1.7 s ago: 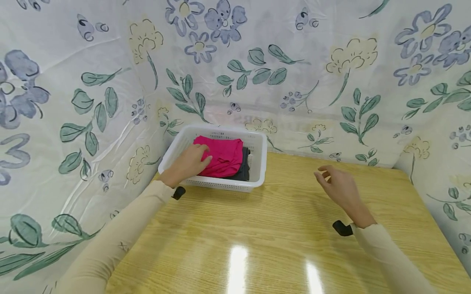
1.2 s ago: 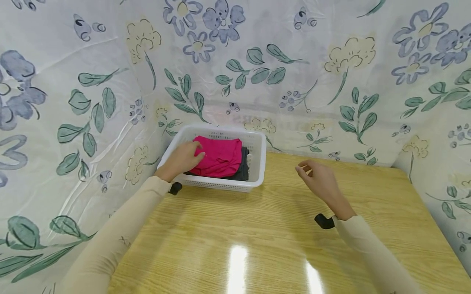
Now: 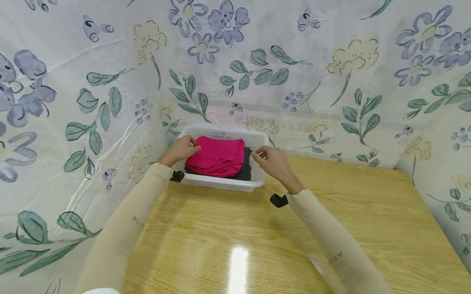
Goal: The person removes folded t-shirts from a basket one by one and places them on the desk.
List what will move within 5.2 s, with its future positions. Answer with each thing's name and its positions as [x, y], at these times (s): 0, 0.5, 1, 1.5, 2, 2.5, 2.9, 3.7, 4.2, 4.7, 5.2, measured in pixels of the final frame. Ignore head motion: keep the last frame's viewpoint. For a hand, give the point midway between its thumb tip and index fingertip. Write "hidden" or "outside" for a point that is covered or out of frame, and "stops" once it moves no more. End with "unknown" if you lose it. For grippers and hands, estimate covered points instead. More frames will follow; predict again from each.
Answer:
folded pink t-shirt: [217, 156] [217, 156] [217, 156] [215, 156] [215, 157] [215, 157] [218, 154] [237, 150] [257, 149] [279, 150] [294, 156]
left hand: [187, 146] [186, 146] [187, 147] [189, 147] [193, 152] [193, 150] [193, 149] [212, 144] [229, 143] [252, 144] [266, 150]
right hand: [241, 155] [230, 152] [224, 149] [220, 151] [214, 153] [216, 155] [220, 152] [240, 147] [259, 147] [281, 149] [295, 155]

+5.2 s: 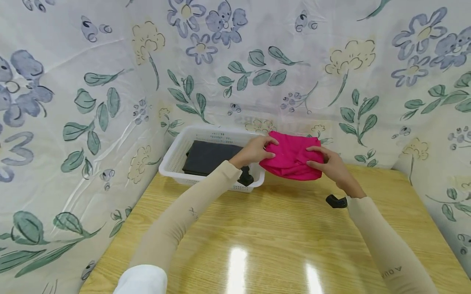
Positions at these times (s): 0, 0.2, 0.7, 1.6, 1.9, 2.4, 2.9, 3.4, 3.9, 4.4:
folded pink t-shirt: [292, 156] [297, 161] [299, 168] [298, 175] stops
left hand: [264, 150] [270, 154] [273, 161] [271, 164] [269, 171] [273, 165] [278, 154] [258, 146] [227, 142] [205, 142]
right hand: [293, 155] [297, 160] [297, 167] [294, 171] [296, 172] [301, 168] [291, 159] [272, 153] [248, 152] [228, 156]

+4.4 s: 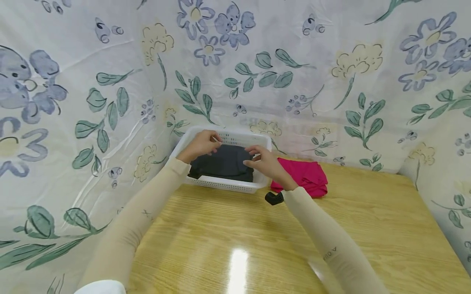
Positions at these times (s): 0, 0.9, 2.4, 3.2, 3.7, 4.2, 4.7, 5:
folded dark gray t-shirt: [222, 162] [222, 162] [220, 160] [220, 159] [225, 152] [235, 149] [248, 148] [257, 147]
left hand: [210, 143] [194, 149] [193, 155] [192, 152] [196, 146] [204, 144] [214, 143] [223, 142]
right hand: [233, 156] [228, 158] [223, 159] [223, 156] [228, 149] [239, 146] [251, 145] [261, 144]

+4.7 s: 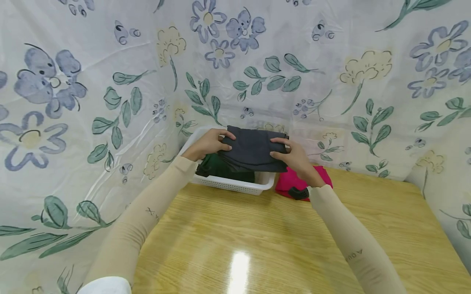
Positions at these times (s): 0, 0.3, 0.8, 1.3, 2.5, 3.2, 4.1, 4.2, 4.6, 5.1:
folded dark gray t-shirt: [255, 149] [264, 148] [278, 149] [294, 152] [324, 163] [342, 171] [362, 179] [364, 181] [371, 186] [369, 191]
left hand: [222, 144] [230, 143] [245, 143] [259, 145] [287, 156] [305, 163] [324, 172] [327, 174] [333, 180] [332, 185]
right hand: [258, 146] [267, 146] [284, 147] [300, 151] [330, 164] [348, 171] [367, 180] [370, 182] [376, 185] [371, 189]

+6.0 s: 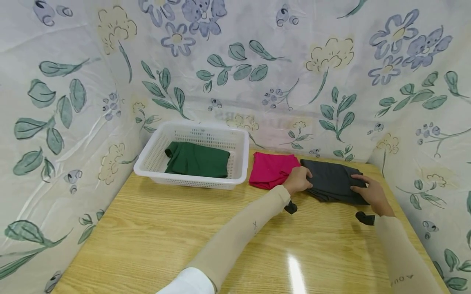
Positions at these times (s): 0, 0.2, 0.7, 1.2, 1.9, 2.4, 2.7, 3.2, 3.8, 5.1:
left hand: [299, 180] [296, 178] [292, 166] [269, 156] [240, 151] [215, 145] [199, 143] [179, 141] [170, 146] [172, 153]
right hand: [338, 180] [338, 177] [326, 166] [302, 157] [268, 151] [239, 151] [223, 151] [206, 156] [201, 159] [199, 162]

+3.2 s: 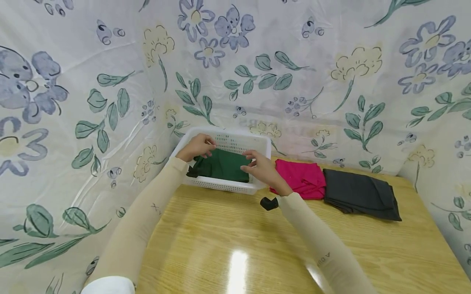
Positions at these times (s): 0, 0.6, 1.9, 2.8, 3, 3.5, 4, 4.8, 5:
folded green t-shirt: [222, 165] [222, 165] [220, 165] [221, 164] [221, 162] [227, 157] [235, 156] [252, 157] [257, 158]
left hand: [205, 145] [196, 149] [198, 156] [199, 156] [199, 153] [204, 147] [209, 147] [225, 148] [230, 149]
right hand: [230, 160] [224, 163] [222, 166] [223, 163] [224, 160] [231, 154] [241, 154] [259, 156] [265, 157]

